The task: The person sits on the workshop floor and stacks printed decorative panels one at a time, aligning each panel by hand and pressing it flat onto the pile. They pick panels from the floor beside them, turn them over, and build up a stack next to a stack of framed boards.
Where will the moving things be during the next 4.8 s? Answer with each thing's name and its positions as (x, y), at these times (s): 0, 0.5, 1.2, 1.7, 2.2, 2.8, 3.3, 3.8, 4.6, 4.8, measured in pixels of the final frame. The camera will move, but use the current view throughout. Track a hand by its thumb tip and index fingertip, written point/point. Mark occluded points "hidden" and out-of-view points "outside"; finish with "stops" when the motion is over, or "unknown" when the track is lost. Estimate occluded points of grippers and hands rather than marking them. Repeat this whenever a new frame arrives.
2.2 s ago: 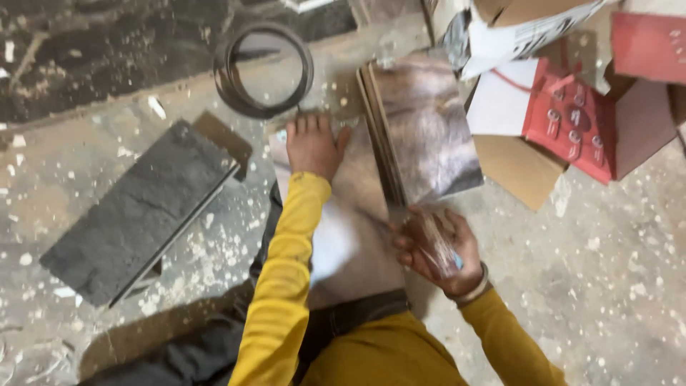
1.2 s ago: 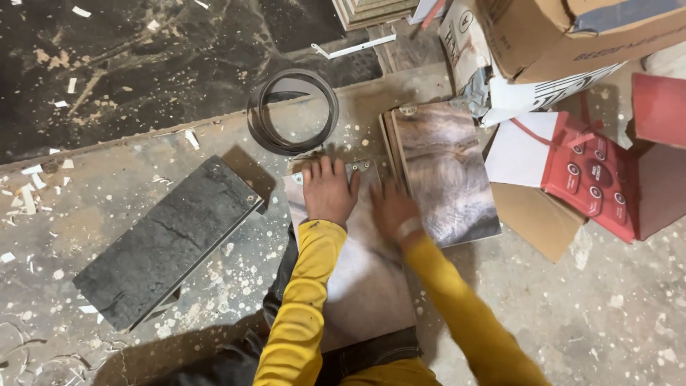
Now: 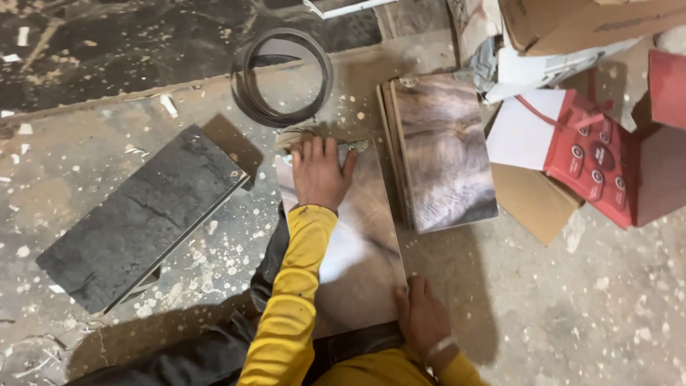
marble-print panel with metal hangers: (345, 238) (343, 237) (337, 240) (335, 238) (335, 243) stops
left hand: (353, 151)/(332, 150) (350, 151)/(327, 150) (342, 152)/(322, 152) (341, 152)/(320, 151) (337, 155)/(319, 156) (325, 151)/(313, 153) (323, 149)/(312, 152) (329, 153)/(314, 155) stops
right hand: (395, 282)/(407, 275) (369, 201)/(385, 177) (354, 198)/(380, 164) (356, 195)/(384, 165) (374, 278)/(403, 244) (356, 240)/(385, 207) (338, 153)/(363, 135) (374, 275)/(394, 254) (374, 278)/(394, 252) (353, 190)/(379, 167)

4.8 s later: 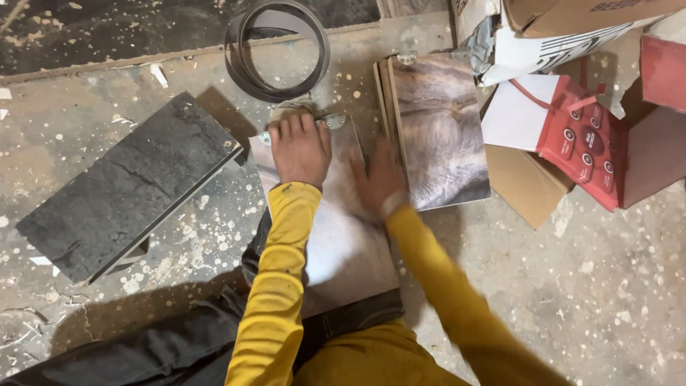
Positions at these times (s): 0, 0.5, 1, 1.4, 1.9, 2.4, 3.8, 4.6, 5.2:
marble-print panel with metal hangers: (327, 214) (324, 219) (327, 217) (328, 218) (327, 219) (332, 218) (319, 213) (339, 224) (335, 222)
left hand: (324, 123)/(309, 123) (322, 127)/(308, 123) (319, 129)/(307, 128) (320, 128)/(307, 128) (321, 130)/(307, 127) (322, 129)/(307, 120) (315, 125)/(304, 118) (347, 133)/(335, 130) (340, 131)/(329, 129)
right hand: (349, 158)/(376, 138) (378, 273)/(393, 253) (382, 237)/(385, 247) (385, 252)/(386, 258) (385, 251)/(395, 245) (361, 155)/(371, 153) (371, 256)/(387, 234) (396, 224)/(393, 212) (384, 203)/(388, 196)

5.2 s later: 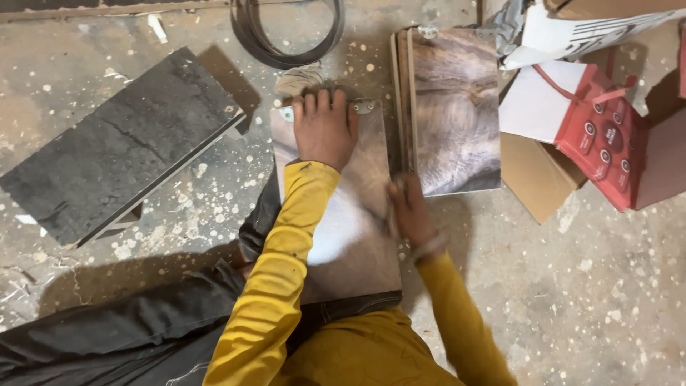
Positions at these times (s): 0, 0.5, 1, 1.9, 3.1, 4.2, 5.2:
small wooden sanding block: (392, 212) (384, 141) (379, 133) (374, 118) (388, 185) (377, 115) (398, 190)
left hand: (351, 105)/(339, 101) (346, 114)/(336, 100) (344, 108)/(333, 99) (338, 105)/(328, 97) stops
right hand: (390, 186)/(394, 179) (381, 115)/(387, 108) (377, 109)/(381, 104) (371, 93)/(374, 92) (381, 157)/(384, 154) (367, 90)/(370, 84) (382, 163)/(388, 159)

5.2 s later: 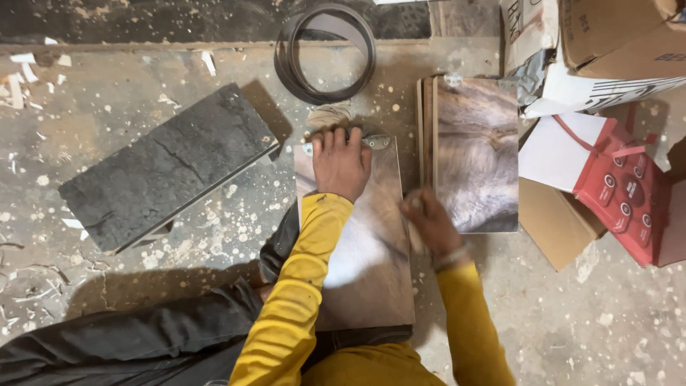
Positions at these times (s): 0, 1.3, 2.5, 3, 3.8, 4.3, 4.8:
small wooden sanding block: (415, 231) (396, 155) (414, 216) (397, 156) (394, 149) hidden hidden
piece of sandpaper: hidden hidden hidden hidden hidden (416, 198) (406, 216)
right hand: (401, 203)/(406, 199) (387, 132)/(392, 129) (403, 190)/(411, 191) (391, 131)/(400, 130) (389, 126)/(397, 129) (432, 161)/(419, 175) (395, 228)/(408, 222)

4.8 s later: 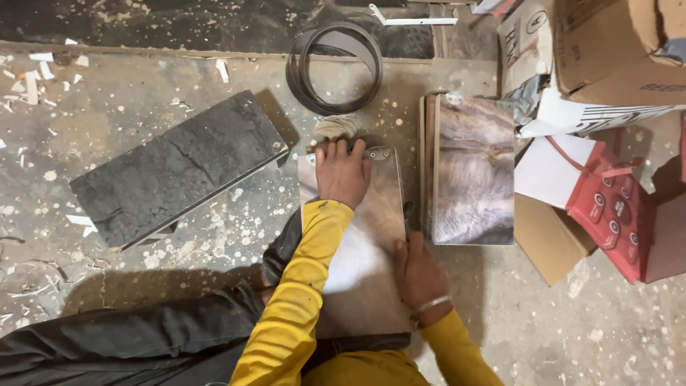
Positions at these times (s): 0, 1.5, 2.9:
left hand: (365, 159)/(360, 149) (341, 227)/(343, 201) (320, 236)/(304, 209)
right hand: (398, 237)/(410, 231) (381, 211)/(405, 199) (425, 311)/(410, 292)

